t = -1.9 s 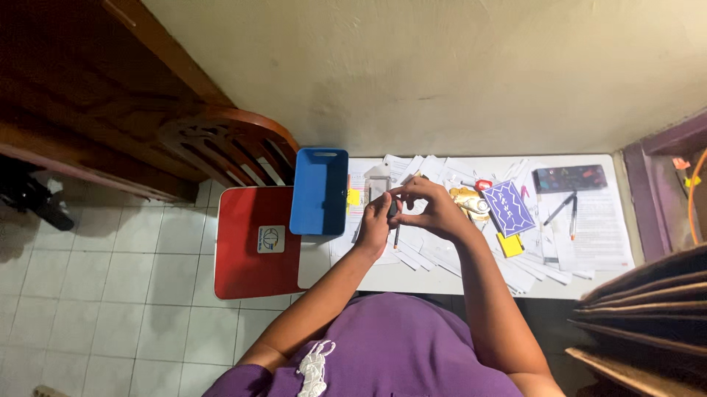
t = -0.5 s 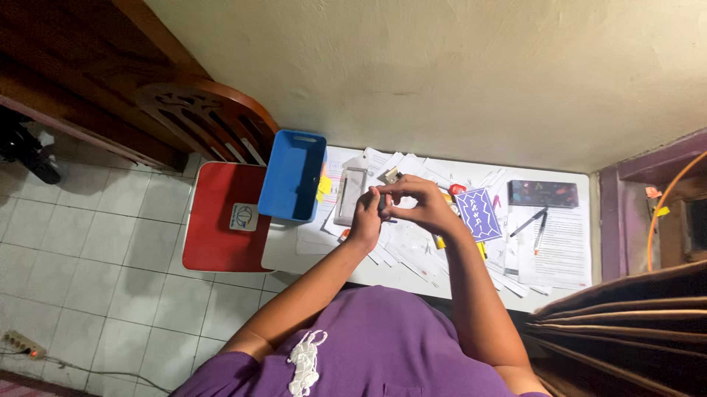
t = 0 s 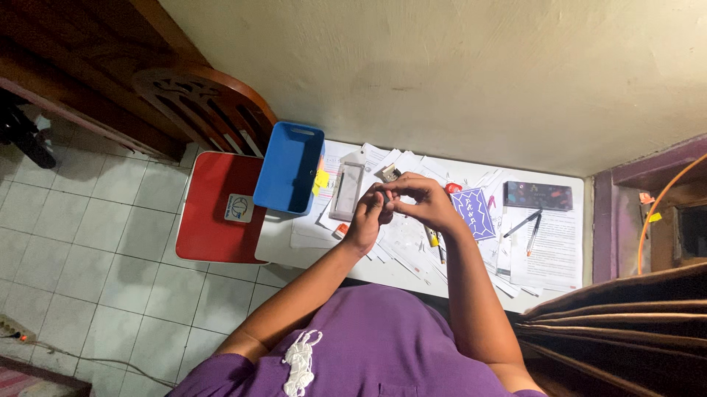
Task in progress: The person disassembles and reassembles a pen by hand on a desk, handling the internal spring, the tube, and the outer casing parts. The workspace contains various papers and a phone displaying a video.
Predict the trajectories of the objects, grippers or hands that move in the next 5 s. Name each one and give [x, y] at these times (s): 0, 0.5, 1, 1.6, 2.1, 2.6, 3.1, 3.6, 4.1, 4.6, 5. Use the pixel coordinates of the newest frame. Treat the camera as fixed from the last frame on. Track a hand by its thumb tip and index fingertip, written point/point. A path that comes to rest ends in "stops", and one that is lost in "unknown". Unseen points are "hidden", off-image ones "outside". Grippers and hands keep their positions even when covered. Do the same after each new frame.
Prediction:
left hand: [377, 192]/[390, 198] [369, 193]/[385, 200] [361, 189]/[377, 206] [369, 190]/[381, 206] [377, 195]/[389, 197] [363, 189]/[378, 208] [380, 203]/[392, 186] [390, 206]/[397, 209] [394, 206]/[399, 216] [390, 204]/[399, 192] [389, 196]/[400, 193]
right hand: [390, 206]/[383, 188] [380, 208]/[373, 188] [373, 219]/[369, 191] [378, 212]/[372, 190] [386, 208]/[383, 184] [376, 214]/[374, 190] [390, 213]/[383, 194] [393, 193]/[390, 191] [396, 196]/[388, 200] [393, 201]/[388, 194] [407, 180]/[392, 190]

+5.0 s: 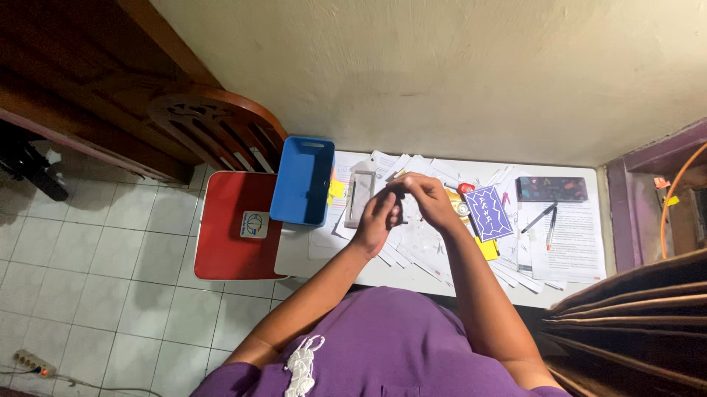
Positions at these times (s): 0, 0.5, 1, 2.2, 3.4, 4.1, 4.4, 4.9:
small dark gray plastic casing: [393, 191] [390, 196] [387, 198] [383, 197] [390, 200] [399, 201] [401, 201] [384, 205]
left hand: [391, 196]/[402, 191] [385, 191]/[392, 197] [381, 191]/[398, 195] [382, 197]/[391, 199] [389, 204]/[396, 203] [405, 212]/[409, 213] [401, 208]/[409, 207] [390, 206]/[396, 200]
right hand: [408, 178]/[393, 189] [391, 205]/[391, 185] [391, 203]/[386, 192] [386, 205]/[381, 189] [390, 198]/[385, 189] [393, 192]/[393, 194] [407, 193]/[397, 192] [381, 195]/[383, 194]

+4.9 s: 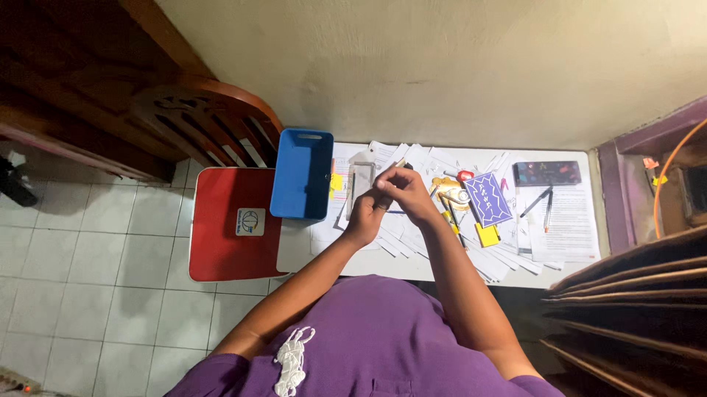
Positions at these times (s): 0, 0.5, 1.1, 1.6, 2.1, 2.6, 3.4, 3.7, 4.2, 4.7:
small dark gray plastic casing: [382, 197] [376, 190] [387, 184] [385, 189] [384, 188] [391, 184] [387, 182] [382, 177] [390, 180] [394, 185]
left hand: [389, 198]/[394, 192] [378, 191]/[385, 194] [382, 191]/[389, 193] [386, 195]/[395, 197] [381, 192]/[395, 191] [396, 195]/[400, 196] [390, 187]/[393, 186] [384, 180]/[389, 178] [388, 183]/[393, 183] [384, 183]/[393, 186]
right hand: [379, 187]/[380, 186] [390, 195]/[379, 178] [389, 189]/[388, 181] [392, 181]/[384, 181] [385, 194]/[380, 183] [393, 175]/[390, 182] [393, 190]/[394, 179] [392, 193]/[395, 178] [392, 189]/[390, 167] [392, 191]/[393, 181]

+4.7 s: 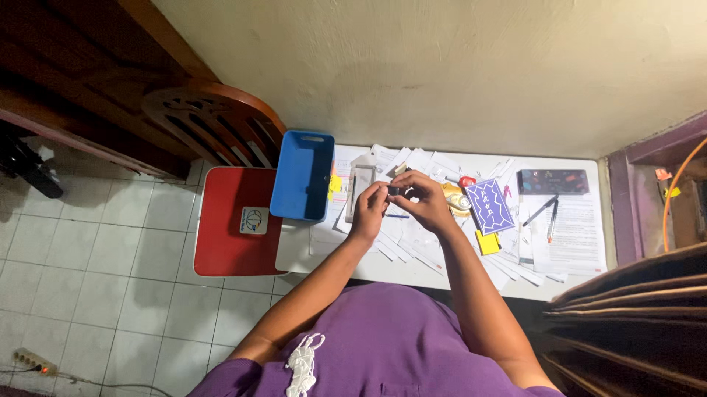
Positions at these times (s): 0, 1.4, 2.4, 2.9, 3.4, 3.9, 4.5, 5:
left hand: [386, 188]/[394, 192] [375, 185]/[382, 192] [395, 202]/[389, 193] [385, 194]/[386, 198] [376, 183]/[382, 191] [379, 182]/[380, 191] [386, 187]/[387, 196] [392, 198]/[392, 187]
right hand: [392, 197]/[393, 187] [390, 193]/[395, 185] [402, 195]/[396, 188] [393, 195]/[394, 193] [387, 184]/[394, 192] [383, 197]/[392, 196] [389, 199]/[400, 199] [394, 201]/[404, 200]

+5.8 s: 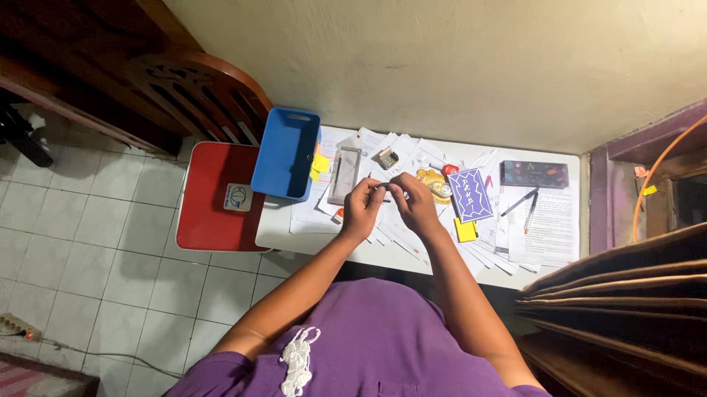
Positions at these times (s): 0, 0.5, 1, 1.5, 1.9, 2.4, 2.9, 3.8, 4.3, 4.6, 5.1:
small dark gray plastic casing: [384, 185] [380, 191] [380, 193] [389, 191] [377, 182] [380, 182] [378, 198] [371, 194] stops
left hand: [384, 188]/[384, 187] [376, 184]/[380, 192] [376, 186]/[386, 194] [387, 194]/[389, 205] [374, 183]/[381, 193] [380, 186]/[383, 189] [381, 187]/[384, 197] [388, 188]/[387, 188] [385, 190]/[382, 190] stops
right hand: [390, 187]/[393, 187] [384, 191]/[388, 193] [380, 192]/[391, 194] [400, 179]/[403, 195] [424, 170]/[421, 179] [416, 176]/[414, 183] [412, 180]/[409, 185] [394, 185]/[395, 190] [388, 190]/[394, 191] stops

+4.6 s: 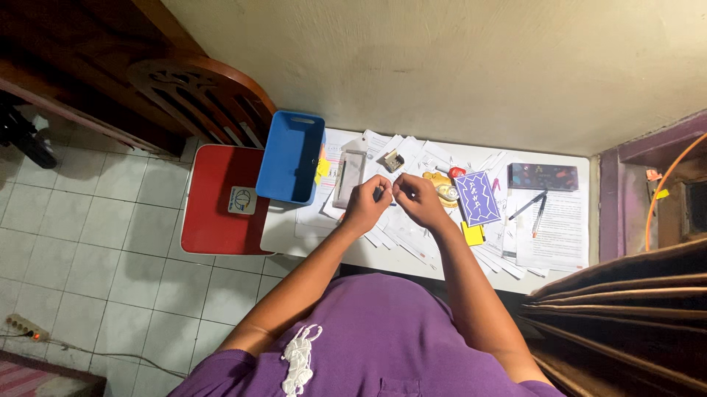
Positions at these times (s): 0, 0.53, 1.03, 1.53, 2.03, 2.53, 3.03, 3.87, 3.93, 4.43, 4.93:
small dark gray plastic casing: [378, 194] [379, 196] [375, 194] [385, 196] [383, 197] [386, 193] [389, 184] [390, 183] [390, 185] [391, 190] [385, 188]
left hand: [390, 191]/[388, 190] [391, 192]/[387, 193] [386, 191]/[384, 192] [394, 190]/[398, 196] [382, 186]/[392, 184] [387, 189]/[394, 171] [380, 184]/[392, 181] [388, 186]/[397, 189] [385, 186]/[395, 190] [389, 186]/[397, 194] [380, 194]/[391, 186]
right hand: [393, 191]/[399, 192] [393, 193]/[398, 195] [401, 191]/[404, 193] [399, 192]/[402, 194] [399, 192]/[401, 192] [385, 199]/[384, 180] [387, 192]/[390, 180] [392, 194]/[389, 173] [390, 196]/[386, 177] [387, 183]/[392, 188] [377, 193]/[388, 190]

